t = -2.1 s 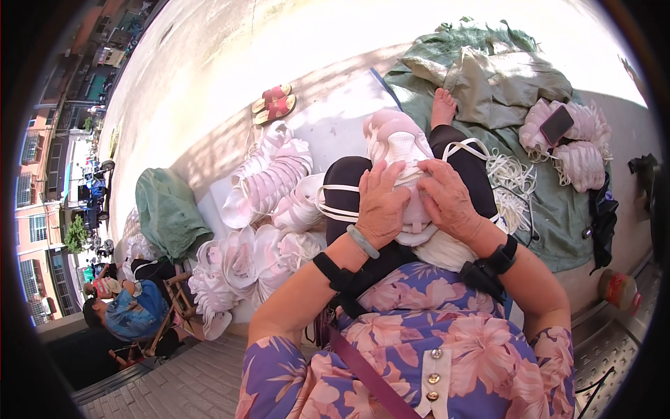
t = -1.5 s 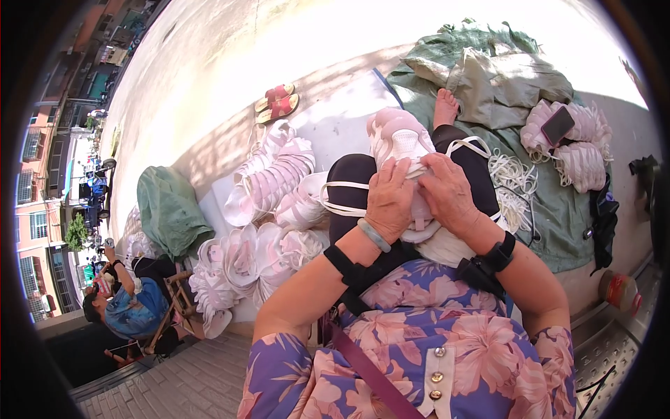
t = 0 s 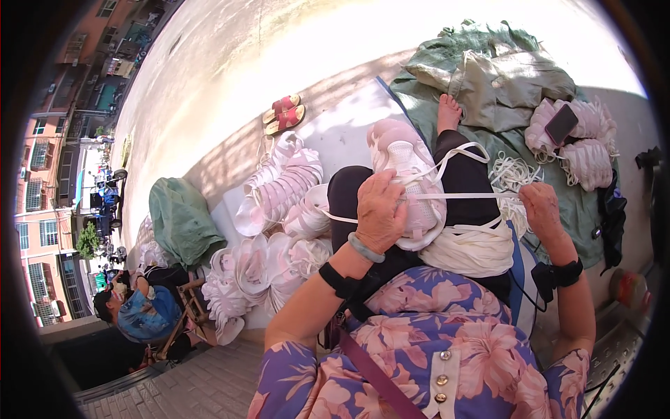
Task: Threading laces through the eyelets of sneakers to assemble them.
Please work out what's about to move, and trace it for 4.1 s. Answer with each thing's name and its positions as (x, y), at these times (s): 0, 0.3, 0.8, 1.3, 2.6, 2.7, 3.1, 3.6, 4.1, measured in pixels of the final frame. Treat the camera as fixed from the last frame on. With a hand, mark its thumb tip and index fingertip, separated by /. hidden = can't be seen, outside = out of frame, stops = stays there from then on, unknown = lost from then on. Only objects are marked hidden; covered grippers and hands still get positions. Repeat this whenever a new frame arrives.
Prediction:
pink and white sneaker upper: (415, 194) (415, 192) (416, 179) (427, 175) (409, 193) stops
white shoelace: (431, 192) (425, 184) (429, 173) (453, 169) (404, 195) (402, 196) (392, 207) (422, 186) (425, 190)
left hand: (402, 203)/(401, 194) (414, 194)/(412, 185) (428, 186)/(425, 181) (453, 191)/(450, 180) (361, 212)/(357, 210) (350, 214)/(346, 213) (369, 223)/(362, 224) (372, 205)/(369, 209) (415, 207)/(412, 203)
right hand: (517, 196)/(518, 198) (455, 205)/(454, 179) (444, 192)/(441, 179) (455, 191)/(451, 182) (433, 210)/(440, 181) (433, 210)/(439, 180) (400, 198)/(401, 179) (543, 93)/(510, 87) unknown

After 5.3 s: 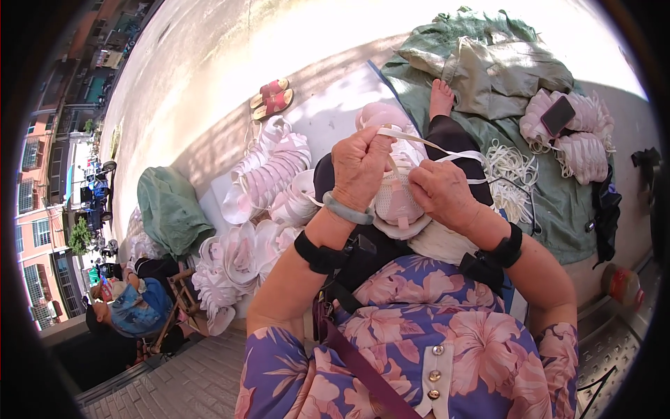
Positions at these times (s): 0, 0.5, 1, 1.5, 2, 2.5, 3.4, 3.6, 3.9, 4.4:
white shoelace: (410, 152) (421, 155) (402, 173) (401, 172) (393, 183) (396, 179) (399, 182) (401, 181) (401, 181) (390, 176)
left hand: (388, 133)/(395, 140) (410, 146)/(413, 143) (387, 196)/(387, 184) (378, 188)/(374, 184) (281, 205)/(276, 198) (371, 192)/(373, 181) (310, 209)/(307, 206) (310, 213)/(306, 211) (306, 218)/(302, 218) (267, 218)/(265, 218)
right hand: (414, 185)/(416, 182) (407, 186)/(409, 184) (416, 187)/(416, 183) (423, 183)/(424, 177) (426, 185)/(422, 178) (417, 179)/(417, 174) (481, 210)/(499, 208) (536, 167)/(551, 177) (528, 199)/(532, 203) (454, 192)/(452, 190)

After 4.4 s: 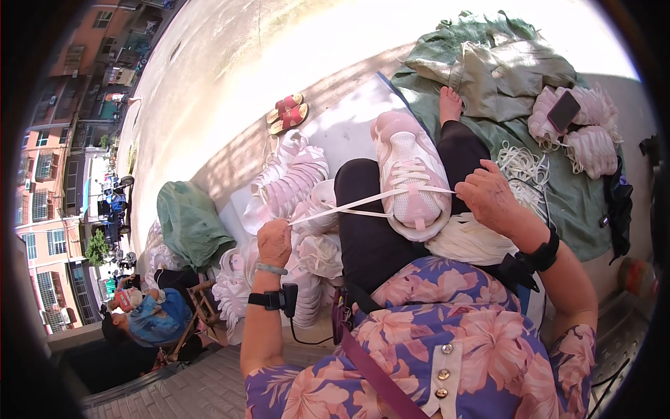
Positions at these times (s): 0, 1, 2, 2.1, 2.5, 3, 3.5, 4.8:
left hand: (291, 229)/(288, 229) (257, 216)/(259, 220) (397, 192)/(394, 203) (394, 186)/(393, 197) (383, 189)/(383, 200) (384, 192)/(387, 197) (385, 193)/(387, 197) (394, 186)/(393, 196)
right hand: (466, 198)/(465, 195) (542, 154)/(544, 158) (448, 185)/(448, 186) (447, 180)/(446, 182) (450, 185)/(450, 186) (447, 186)/(450, 185) (447, 190)/(450, 187) (414, 202)/(410, 197)

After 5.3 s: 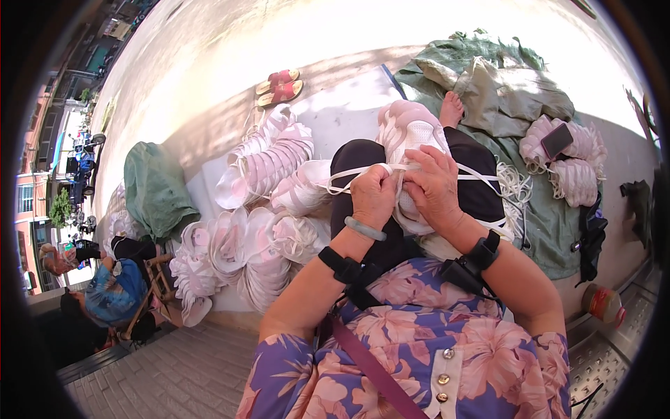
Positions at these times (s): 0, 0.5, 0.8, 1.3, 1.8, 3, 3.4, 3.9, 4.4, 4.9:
white shoelace: (398, 169) (389, 165) (394, 165) (420, 180) (420, 177) (438, 175) (448, 182) (414, 182) stops
left hand: (396, 174)/(387, 183) (406, 170)/(402, 172) (374, 155)/(376, 165) (346, 155)/(352, 157) (393, 177)/(389, 179) (437, 186)/(430, 178) (440, 187)/(437, 179) (284, 231)/(279, 227) outside outside
right hand: (408, 187)/(406, 178) (420, 176)/(421, 173) (416, 181)/(415, 176) (501, 212)/(502, 211) (535, 228)/(539, 226) (445, 196)/(446, 183) (449, 194)/(447, 176) (449, 197)/(453, 171) (455, 180)/(452, 169) (451, 159)/(447, 160)

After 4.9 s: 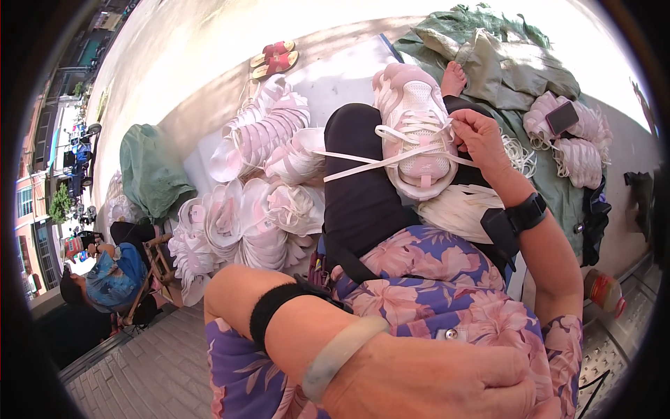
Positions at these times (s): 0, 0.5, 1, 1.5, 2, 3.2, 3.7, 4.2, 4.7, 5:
left hand: outside (387, 174)/(388, 159) (381, 171)/(388, 158) (373, 161)/(377, 149) (371, 161)/(367, 162) (429, 241)/(426, 236) (362, 198)/(358, 196) (376, 143)/(376, 114) (390, 144)/(385, 137) (390, 140)/(386, 142)
right hand: (454, 123)/(449, 123) (456, 114)/(461, 125) (471, 152)/(474, 141) (473, 170)/(469, 154) (488, 170)/(489, 166) (458, 150)/(460, 141) (465, 140)/(461, 116) (460, 141)/(459, 116) (451, 142)/(453, 149) (461, 117)/(465, 114)

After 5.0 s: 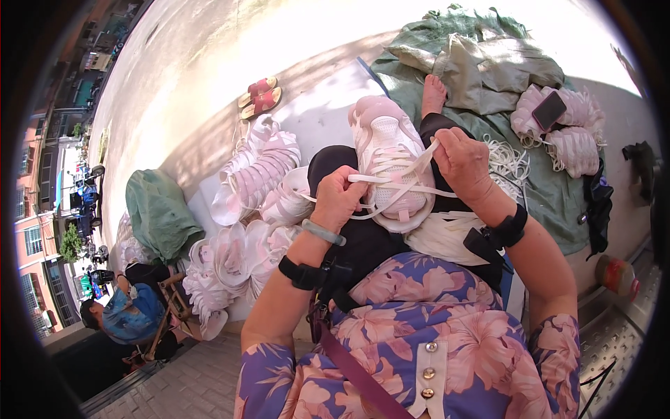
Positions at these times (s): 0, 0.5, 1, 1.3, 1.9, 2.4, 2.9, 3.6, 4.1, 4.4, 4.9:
white shoelace: (398, 178) (387, 176) (393, 174) (403, 168) (424, 171) (424, 165) (416, 156) (400, 155) (393, 164) stops
left hand: (370, 179)/(367, 180) (356, 183)/(354, 188) (360, 179)/(358, 185) (360, 176)/(358, 181) (365, 177)/(365, 169) (391, 183)/(384, 167) (396, 154)/(391, 156) (387, 148)/(382, 152) (390, 141)/(391, 152) (376, 150)/(378, 153) (383, 181)/(378, 170)
right hand: (436, 145)/(440, 141) (406, 137)/(405, 143) (417, 112)/(411, 140) (454, 91)/(449, 105) (511, 135)/(515, 140) (511, 85)/(515, 106) (474, 127)/(475, 112) (405, 224)/(410, 175) (408, 202)/(401, 179) (414, 183)/(410, 176) (414, 181)/(414, 175)

